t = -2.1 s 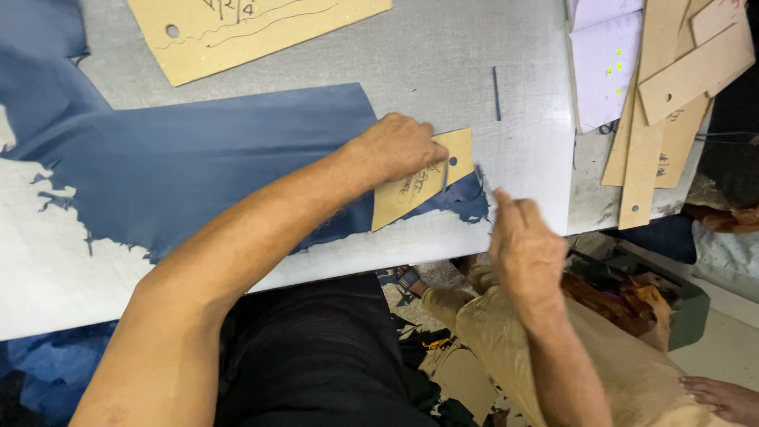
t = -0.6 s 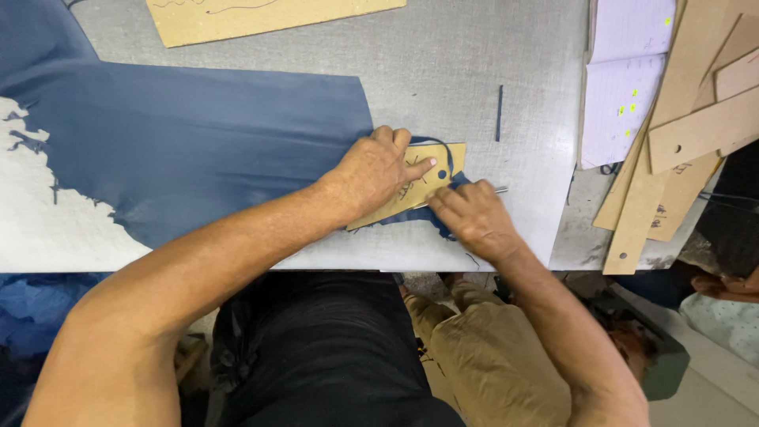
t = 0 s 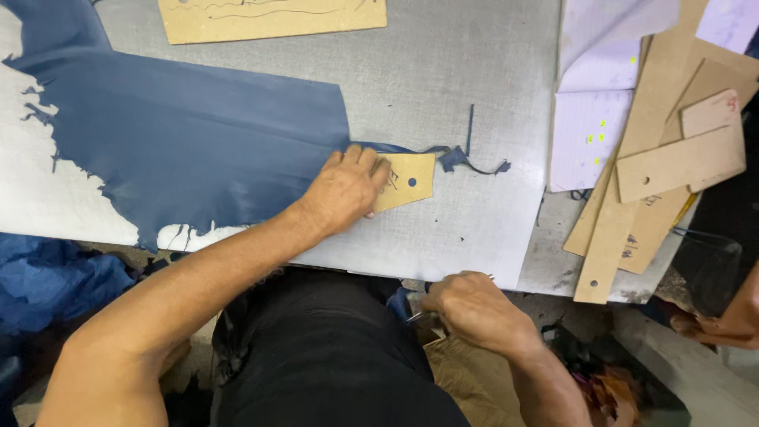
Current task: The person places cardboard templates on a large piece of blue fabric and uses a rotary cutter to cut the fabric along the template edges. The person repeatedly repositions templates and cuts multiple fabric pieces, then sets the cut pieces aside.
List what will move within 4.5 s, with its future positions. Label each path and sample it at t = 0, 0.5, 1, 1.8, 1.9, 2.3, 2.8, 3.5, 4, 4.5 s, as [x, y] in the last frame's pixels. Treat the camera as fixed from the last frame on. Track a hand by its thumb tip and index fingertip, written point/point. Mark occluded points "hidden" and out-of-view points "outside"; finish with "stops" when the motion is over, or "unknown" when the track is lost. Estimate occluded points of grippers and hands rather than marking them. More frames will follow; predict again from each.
large ragged blue fabric sheet: [190, 136] [190, 136] [180, 152] [145, 154] [155, 153] [212, 159] [256, 170] [214, 154] stops
slim metal cutter: [420, 316] [514, 220] [353, 237] [460, 153] [415, 187] [537, 182] [374, 237] [380, 224] [308, 263] [309, 279]
tapered four-sided cardboard template: [397, 180] [496, 153] outside stops
curled blue fabric panel: hidden [370, 193] [348, 198] [501, 81] [515, 111] stops
long ragged blue fabric scrap: [463, 160] [463, 160] [463, 160] [463, 160] [428, 185] [516, 180] [514, 156] stops
left hand: [367, 209]/[378, 165] [451, 155]/[463, 147] [357, 127]/[356, 106] [311, 146]/[309, 135] [321, 145]/[316, 141] [385, 128]/[385, 120] [270, 173]/[250, 114] [266, 162]/[240, 102] [22, 96]/outside outside
right hand: [447, 278]/[442, 286] [502, 218]/[510, 214] [349, 233]/[360, 209] [448, 162]/[471, 140] [416, 193]/[431, 179] [524, 188]/[541, 188] [368, 237]/[377, 238] [367, 226]/[381, 223] [298, 258]/[307, 253] [299, 270]/[307, 270]

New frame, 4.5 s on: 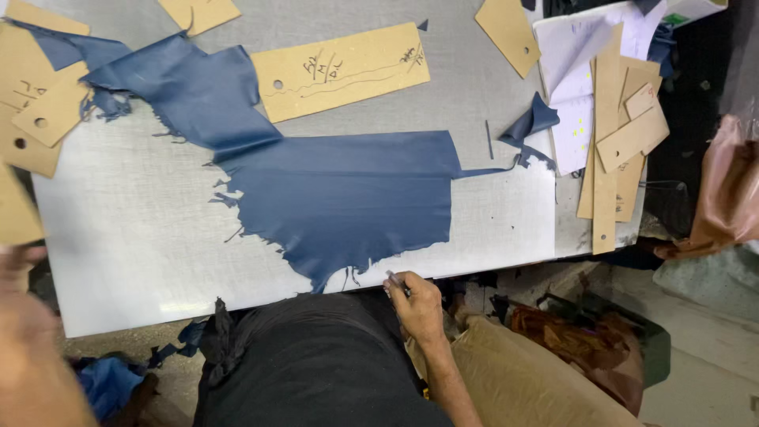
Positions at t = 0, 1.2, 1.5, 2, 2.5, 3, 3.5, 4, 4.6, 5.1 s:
slim metal cutter: [398, 283] [458, 188] [481, 188] [451, 191] [452, 195] [486, 171] [444, 151] [543, 215] [350, 171] [391, 190]
five-sided cardboard template with curved notch: [14, 208] [402, 164] [413, 164] [408, 165] [410, 164] [406, 166] [397, 165] [398, 168] [407, 181] [408, 178]
long ragged blue fabric scrap: [531, 155] [531, 155] [531, 155] [531, 155] [531, 155] [531, 155] [531, 155] [509, 168] stops
left hand: [34, 205]/[11, 194] [419, 194]/[415, 166] [427, 193]/[425, 165] [426, 191]/[419, 163] [425, 190]/[420, 162] [426, 195]/[421, 159] [412, 190]/[431, 146] [398, 174]/[414, 159] [411, 168]/[414, 168] [407, 170]/[413, 169]
right hand: [389, 277]/[392, 277] [450, 201]/[444, 187] [466, 194]/[466, 179] [444, 193]/[441, 180] [444, 195]/[443, 181] [473, 187]/[476, 168] [440, 166]/[442, 154] [506, 206]/[501, 208] [349, 174]/[354, 166] [371, 183]/[366, 168]

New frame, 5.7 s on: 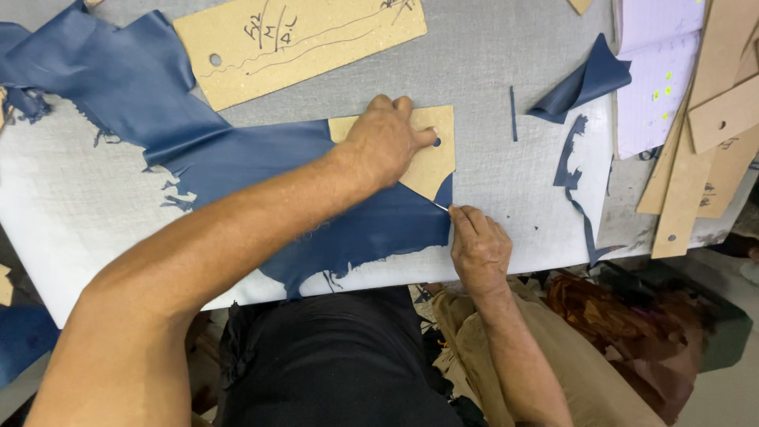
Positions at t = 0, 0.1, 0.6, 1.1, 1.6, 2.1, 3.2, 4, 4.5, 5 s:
slim metal cutter: [446, 209] [445, 203] [481, 138] [515, 149] [564, 156] [564, 156] [564, 156] [564, 156] [550, 163] [434, 291]
five-sided cardboard template with curved notch: [406, 145] [402, 139] [396, 136] [404, 137] [414, 3] [445, 275] [373, 206] [357, 208] [383, 201] [389, 206]
five-sided blue fabric panel: hidden hidden hidden hidden outside [416, 42] stops
left hand: [405, 158]/[433, 133] [418, 182]/[428, 131] [412, 182]/[425, 129] [418, 178]/[429, 123] outside [410, 248]/[424, 244] [328, 231]/[327, 200] [328, 244]/[319, 216] [409, 233]/[401, 196] [414, 233]/[412, 202]
right hand: [455, 215]/[452, 204] [458, 213]/[453, 202] [454, 179]/[444, 172] [513, 167]/[509, 153] [496, 164]/[502, 147] [476, 214]/[471, 186] [402, 255]/[416, 226] [520, 156]/[520, 141] [552, 165]/[554, 147] [445, 272]/[439, 251]

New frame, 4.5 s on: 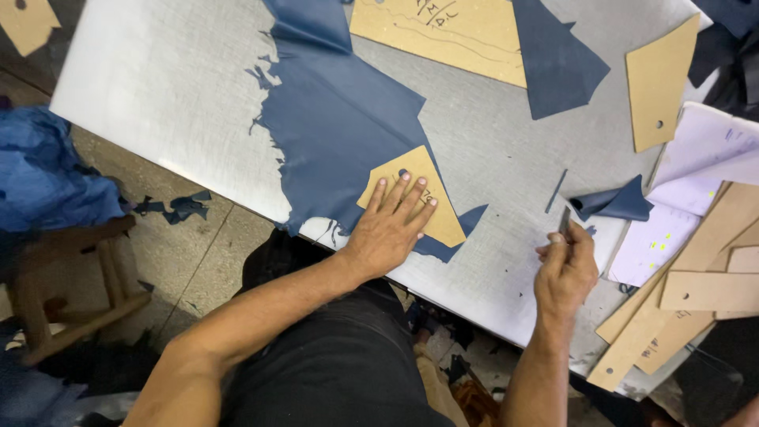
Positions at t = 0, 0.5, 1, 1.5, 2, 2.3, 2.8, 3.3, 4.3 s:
slim metal cutter: [566, 225] [424, 284] [456, 277] [434, 139] [425, 146] [455, 147] [469, 264] [403, 244] [361, 201]
five-sided cardboard template with curved notch: [415, 193] [418, 201] [419, 196] [417, 192] [416, 200] [415, 190] [409, 194] [405, 207] [410, 207]
left hand: [421, 231]/[432, 197] [423, 234]/[438, 207] [427, 231]/[435, 194] [425, 225]/[435, 188] [427, 230]/[433, 192] [426, 225]/[434, 190] [418, 228]/[429, 195] [409, 198]/[415, 202] [404, 192]/[413, 197]
right hand: [556, 238]/[563, 225] [426, 286]/[434, 262] [445, 272]/[454, 250] [451, 152]/[444, 140] [429, 162]/[415, 147] [470, 163]/[467, 149] [474, 273]/[470, 261] [403, 266]/[410, 257] [366, 230]/[369, 214]

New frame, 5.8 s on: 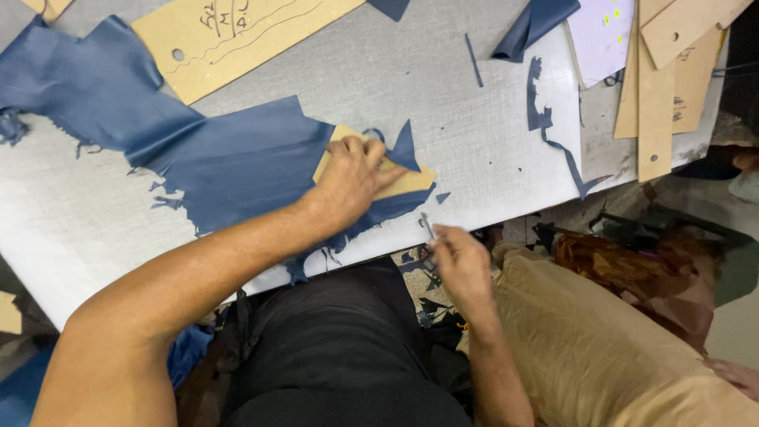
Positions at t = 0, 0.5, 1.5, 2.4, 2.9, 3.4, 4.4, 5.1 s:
slim metal cutter: [429, 230] [461, 145] [410, 4] [462, 160] [565, 1] [459, 118] [460, 216] [418, 174]
five-sided cardboard template with curved notch: [370, 166] [268, 13] [268, 13] [268, 13] [268, 13] [268, 13] [300, 20] [399, 77]
five-sided blue fabric panel: [390, 7] [390, 7] outside [428, 134] outside outside hidden hidden
five-sided blue fabric panel: hidden [413, 141] [436, 151] [419, 163] outside outside hidden hidden
triangular blue scrap with thin tail: [402, 147] [402, 147] [210, 1] outside outside outside outside [296, 77]
left hand: [358, 189]/[396, 161] [323, 164]/[324, 133] outside [402, 142]/[391, 130] outside outside [293, 56]/outside [74, 110]/[57, 99]
right hand: [430, 240]/[428, 229] [454, 152]/[465, 158] outside [459, 166]/[462, 143] [523, 6]/outside [450, 112]/[453, 104] [449, 214]/[451, 205] [400, 122]/[404, 124]

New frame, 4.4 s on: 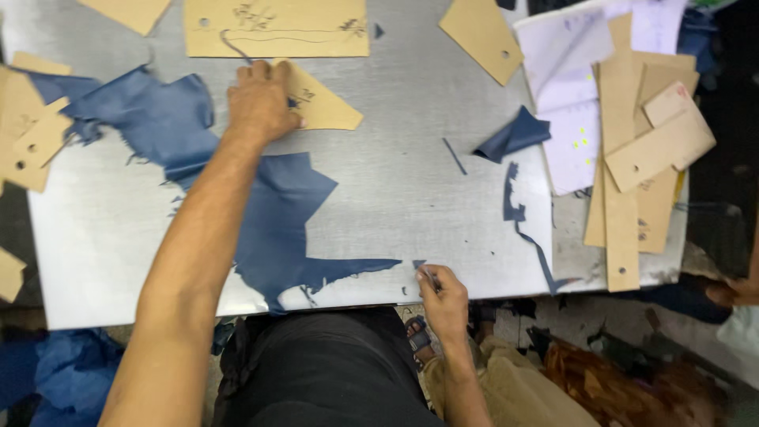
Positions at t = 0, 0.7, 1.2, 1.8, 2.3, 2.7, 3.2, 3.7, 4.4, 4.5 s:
large ragged blue fabric sheet: [273, 208] [235, 207] [234, 218] [168, 207] [115, 156] [195, 241] [161, 242] stops
slim metal cutter: [429, 278] [391, 232] [340, 298] [348, 251] [347, 155] [362, 217] [285, 175] [458, 42] [434, 178] [367, 216]
tapered four-sided cardboard template: [482, 33] [482, 33] [482, 33] [482, 33] [482, 33] [482, 33] [482, 33] [435, 7] [438, 95] [349, 149]
five-sided cardboard template with curved notch: [311, 102] [385, 153] hidden hidden [621, 123] stops
triangular blue scrap with thin tail: [263, 81] [296, 140] [327, 169] [327, 169] [327, 169] [327, 169] [327, 169] [327, 169] [327, 169] hidden
left hand: [301, 127]/[283, 67] [114, 145]/[103, 134] [117, 117]/[86, 89] [52, 65]/[53, 62] unknown
right hand: [419, 274]/[422, 267] [379, 187]/[383, 190] [321, 297]/[334, 298] [332, 247]/[332, 250] [321, 138]/[334, 146] [332, 214]/[344, 220] [282, 184]/[295, 169] [444, 69]/[457, 44] [419, 148]/[421, 151] [354, 191]/[356, 188]

